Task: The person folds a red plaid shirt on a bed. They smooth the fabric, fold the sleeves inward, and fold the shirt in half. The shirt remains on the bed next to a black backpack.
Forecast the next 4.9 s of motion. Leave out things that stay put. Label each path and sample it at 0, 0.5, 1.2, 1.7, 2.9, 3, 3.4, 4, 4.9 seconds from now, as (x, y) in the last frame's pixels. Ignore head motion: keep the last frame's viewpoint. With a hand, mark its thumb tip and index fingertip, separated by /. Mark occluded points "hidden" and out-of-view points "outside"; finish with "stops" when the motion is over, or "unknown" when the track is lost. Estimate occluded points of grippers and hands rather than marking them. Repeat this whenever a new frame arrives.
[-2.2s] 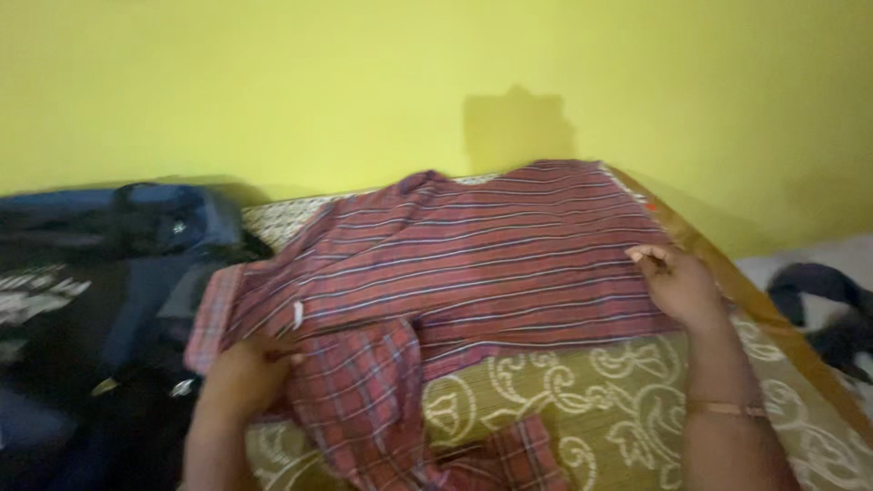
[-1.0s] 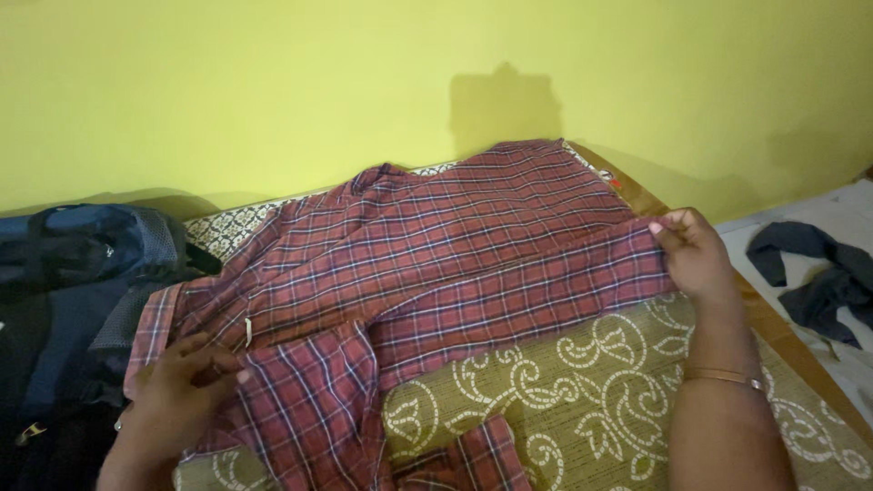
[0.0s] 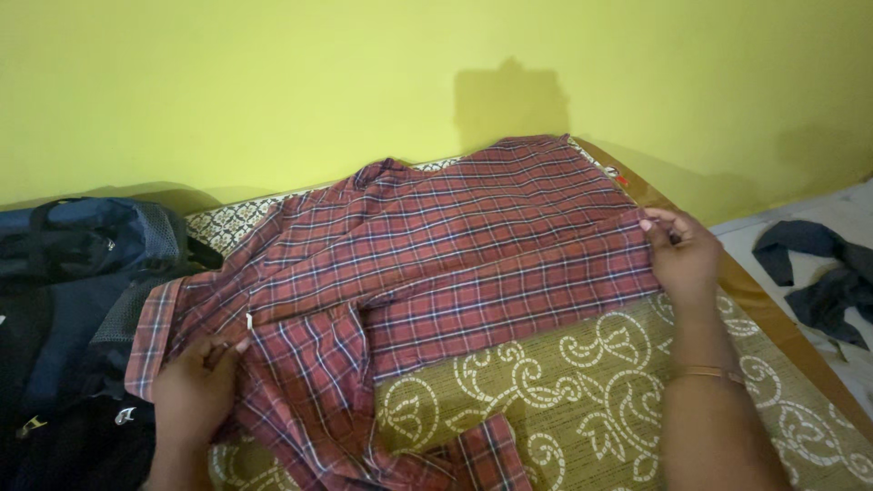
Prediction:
left hand: (241, 345)/(230, 347) (246, 345)/(237, 339) (247, 341)/(233, 332) (250, 340)/(234, 332) (402, 366)/(387, 327) (403, 364)/(388, 326) (406, 362)/(389, 328) (410, 360)/(392, 329) (251, 321)/(226, 300)
right hand: (645, 226)/(648, 214) (623, 238)/(640, 221) (648, 274)/(657, 267) (658, 262)/(659, 252) (619, 237)/(615, 218) (599, 242)/(600, 219) (606, 227)/(603, 222) (602, 227)/(613, 210) (429, 315)/(434, 266)

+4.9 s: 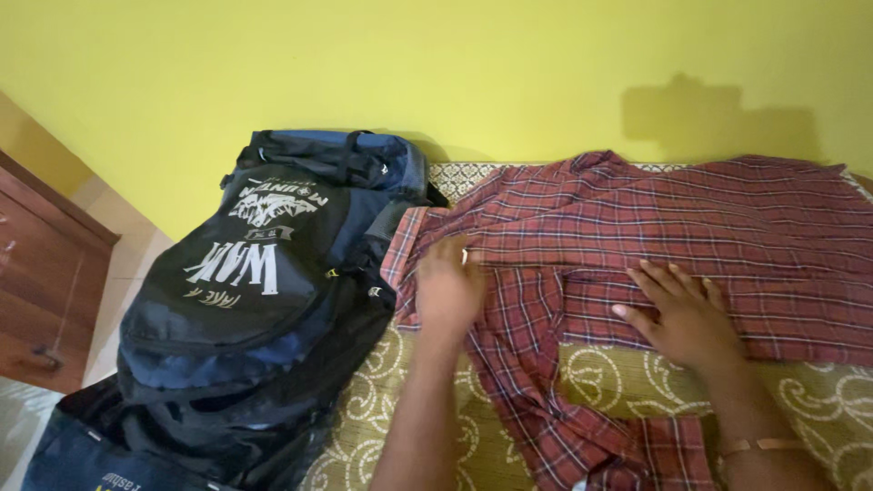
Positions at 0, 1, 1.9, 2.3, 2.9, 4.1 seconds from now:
left hand: (476, 257)/(463, 234) (335, 243)/(335, 240) (406, 288)/(385, 299) (410, 288)/(377, 295) (413, 282)/(386, 282) (410, 284)/(406, 282)

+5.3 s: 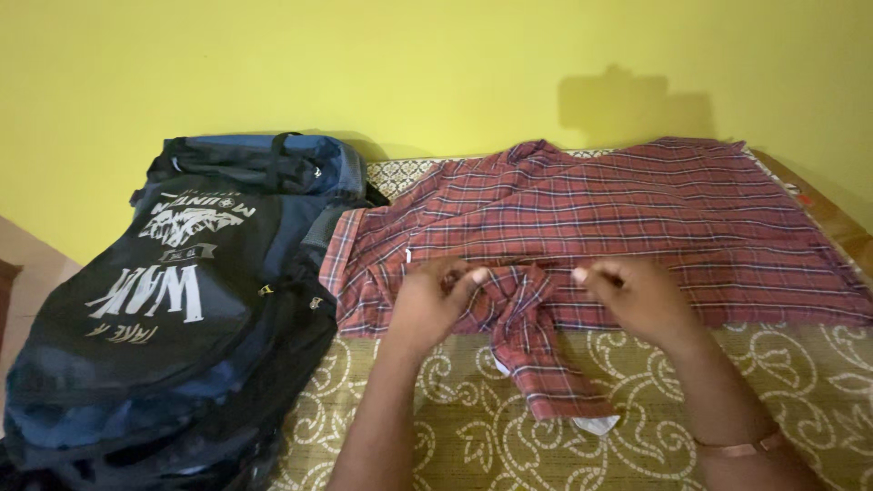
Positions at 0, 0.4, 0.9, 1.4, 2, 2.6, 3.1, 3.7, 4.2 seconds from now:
left hand: (478, 278)/(469, 277) (490, 332)/(516, 314) (517, 341)/(528, 322) (507, 301)/(500, 278) (536, 306)/(539, 300) (544, 301)/(528, 280) (538, 303)/(538, 276) (478, 286)/(469, 291) (568, 339)/(545, 253)
right hand: (579, 279)/(587, 288) (558, 426)/(541, 345) (553, 455)/(543, 368) (588, 302)/(538, 289) (577, 298)/(536, 320) (558, 303)/(547, 299) (590, 316)/(596, 308) (716, 253)/(718, 272) (594, 309)/(556, 273)

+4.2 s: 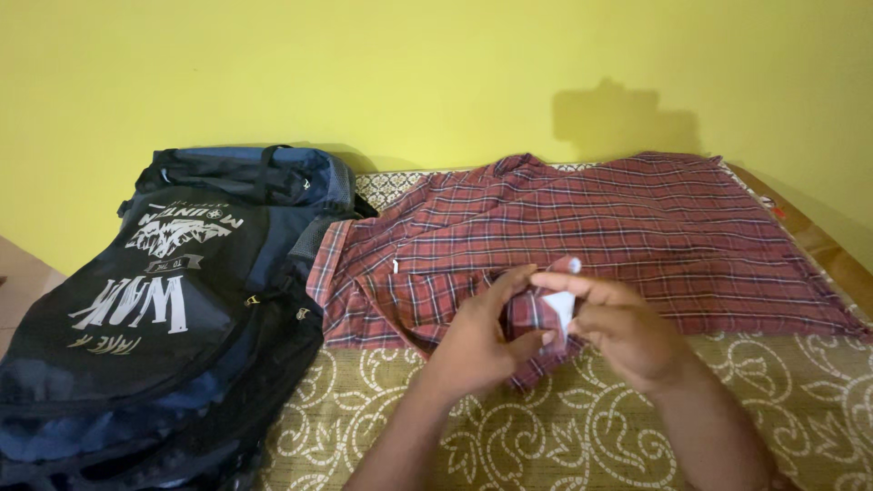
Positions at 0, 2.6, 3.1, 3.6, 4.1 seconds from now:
red plaid shirt: (562, 252) (533, 251) (544, 254) (558, 258) (555, 256)
left hand: (545, 348)/(523, 263) (430, 299)/(425, 278) (371, 275)/(355, 270) (389, 303)/(352, 287) (440, 303)/(422, 274)
right hand: (572, 318)/(535, 282) outside (486, 269)/(478, 280) (571, 301)/(577, 292) (570, 305)/(582, 301)

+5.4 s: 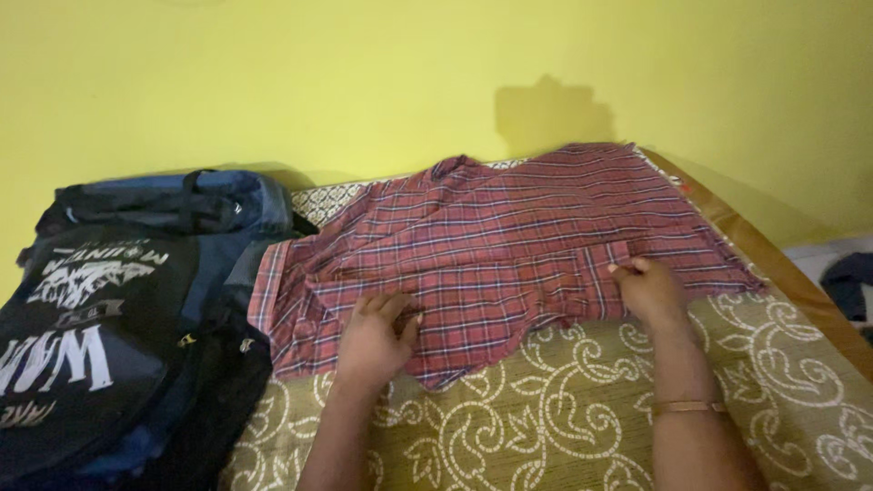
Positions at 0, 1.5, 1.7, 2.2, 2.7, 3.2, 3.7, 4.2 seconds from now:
left hand: (414, 321)/(412, 303) (411, 324)/(403, 306) (412, 323)/(402, 306) (399, 318)/(390, 295) (387, 319)/(379, 277) (372, 305)/(385, 295) (366, 301)/(328, 290) (403, 323)/(392, 284)
right hand: (608, 269)/(624, 264) (604, 285)/(578, 258) (603, 283)/(580, 261) (604, 250)/(602, 247) (623, 248)/(618, 236) (612, 241)/(601, 228) (615, 256)/(603, 236) (608, 261)/(598, 248)

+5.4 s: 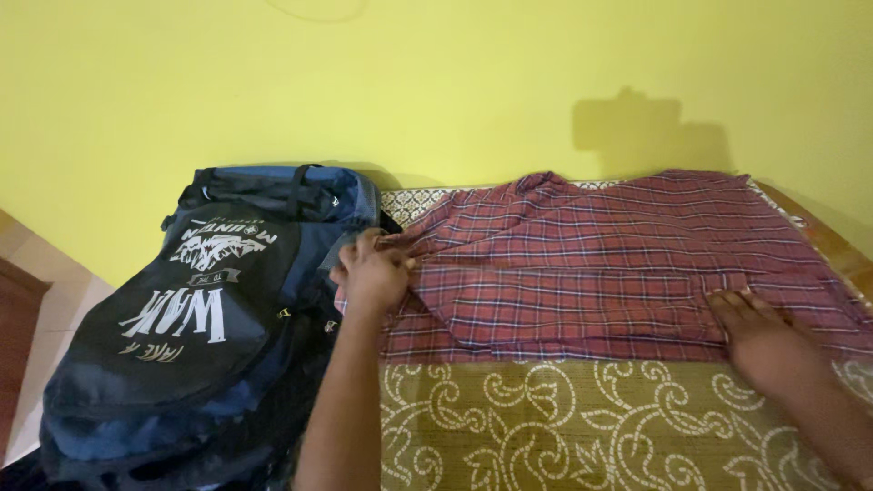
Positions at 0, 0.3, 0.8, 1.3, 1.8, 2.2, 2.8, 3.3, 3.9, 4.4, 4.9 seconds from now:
left hand: (410, 265)/(404, 259) (385, 260)/(374, 237) (444, 291)/(383, 274) (421, 290)/(393, 275) (417, 292)/(395, 281) (422, 276)/(389, 270) (418, 287)/(408, 272) (433, 348)/(399, 306) (504, 333)/(482, 284) (515, 344)/(488, 288) (530, 310)/(501, 264)
right hand: (735, 333)/(716, 290) (741, 338)/(719, 289) (727, 328)/(711, 293) (680, 344)/(667, 280) (455, 335)/(449, 303) (452, 371)/(452, 319) (435, 381)/(448, 321) (433, 376)/(447, 320) (542, 346)/(532, 304) (692, 352)/(657, 324) (600, 312)/(611, 269)

